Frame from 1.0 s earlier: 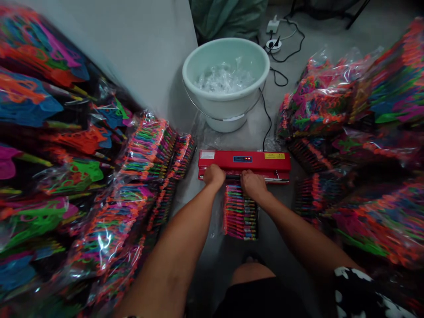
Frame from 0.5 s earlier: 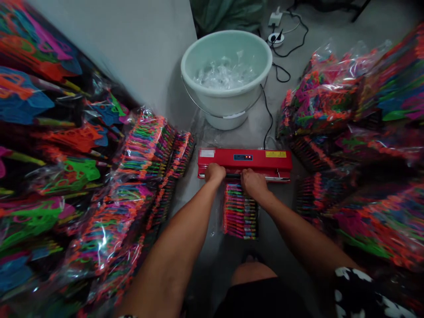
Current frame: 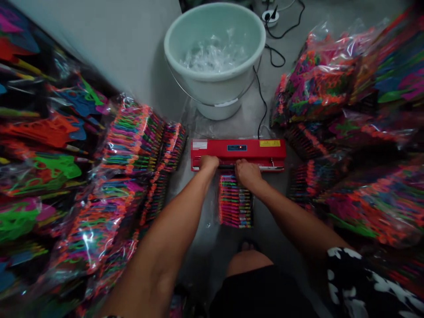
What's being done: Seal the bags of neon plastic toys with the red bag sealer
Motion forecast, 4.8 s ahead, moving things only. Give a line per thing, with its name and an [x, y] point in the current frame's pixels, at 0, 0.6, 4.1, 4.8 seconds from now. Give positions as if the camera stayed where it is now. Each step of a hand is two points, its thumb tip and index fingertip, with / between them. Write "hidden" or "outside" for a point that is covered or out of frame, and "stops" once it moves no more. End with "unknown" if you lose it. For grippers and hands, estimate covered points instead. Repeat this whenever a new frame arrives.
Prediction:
clear bag of neon toys: [235, 201] [232, 205] outside hidden
clear bag of neon toys: hidden hidden outside [150, 295]
left hand: [224, 159]/[223, 160] [210, 25]/[211, 37] outside [180, 302]/[138, 267]
right hand: [240, 167]/[239, 168] [247, 192]/[250, 190] outside/[175, 295] [117, 285]/[141, 285]

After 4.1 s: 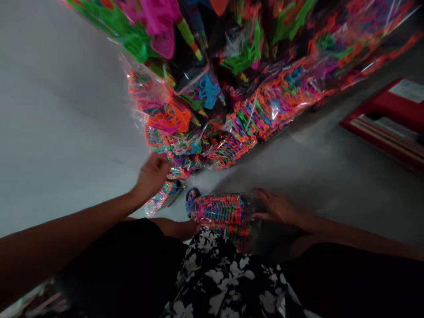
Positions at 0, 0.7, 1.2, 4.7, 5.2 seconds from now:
clear bag of neon toys: [221, 209] [289, 178] [332, 158] [380, 184] [413, 186]
left hand: [171, 158]/[170, 159] [295, 203]/[282, 151] [317, 151]/[319, 150] [375, 120]/[369, 122] [395, 129]/[373, 130]
right hand: [254, 212]/[250, 192] [283, 148]/[289, 165] outside/[414, 164] outside outside

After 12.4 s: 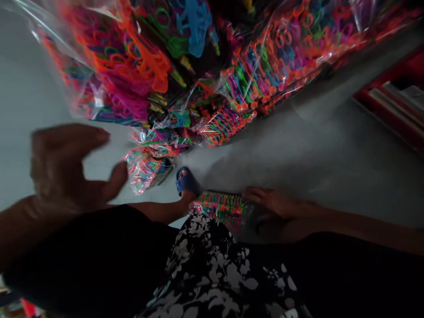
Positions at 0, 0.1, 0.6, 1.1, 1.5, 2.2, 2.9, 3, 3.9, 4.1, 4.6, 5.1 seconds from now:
clear bag of neon toys: [222, 208] [220, 207] [282, 175] outside [381, 150] [387, 119] outside outside [395, 177] [389, 175] [379, 168] [384, 166]
left hand: [131, 187]/[110, 159] [158, 196]/[159, 174] [295, 190]/[283, 147] [398, 158]/[397, 144] [403, 102]/[399, 94] [352, 84]/[348, 92] outside [406, 124]/outside outside/[415, 119] outside/[409, 120] [418, 98]/[410, 103] outside/[405, 117]
right hand: [256, 218]/[244, 199] [252, 212]/[245, 207] [287, 148]/[284, 156] outside/[420, 142] [391, 205]/[413, 170] outside outside outside outside outside outside outside

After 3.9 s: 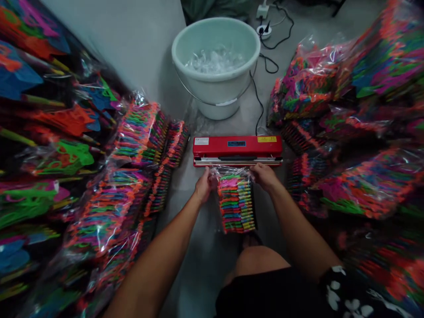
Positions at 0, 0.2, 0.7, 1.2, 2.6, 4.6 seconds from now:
clear bag of neon toys: [236, 202] [237, 200] [238, 194] stops
left hand: [209, 167]/[217, 173] [222, 171]/[219, 172] [214, 162]/[216, 163] [223, 164]/[220, 168] [213, 160]/[214, 161] [244, 133]/[245, 136]
right hand: [250, 168]/[255, 170] [252, 165]/[259, 168] [260, 164]/[263, 163] [247, 164]/[250, 168] [233, 158]/[236, 161] [234, 157]/[234, 160]

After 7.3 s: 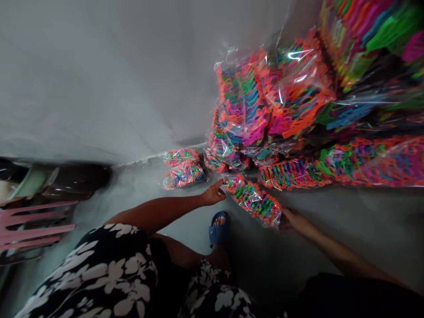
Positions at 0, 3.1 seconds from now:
left hand: [225, 198]/[228, 180] [305, 251]/[303, 235]

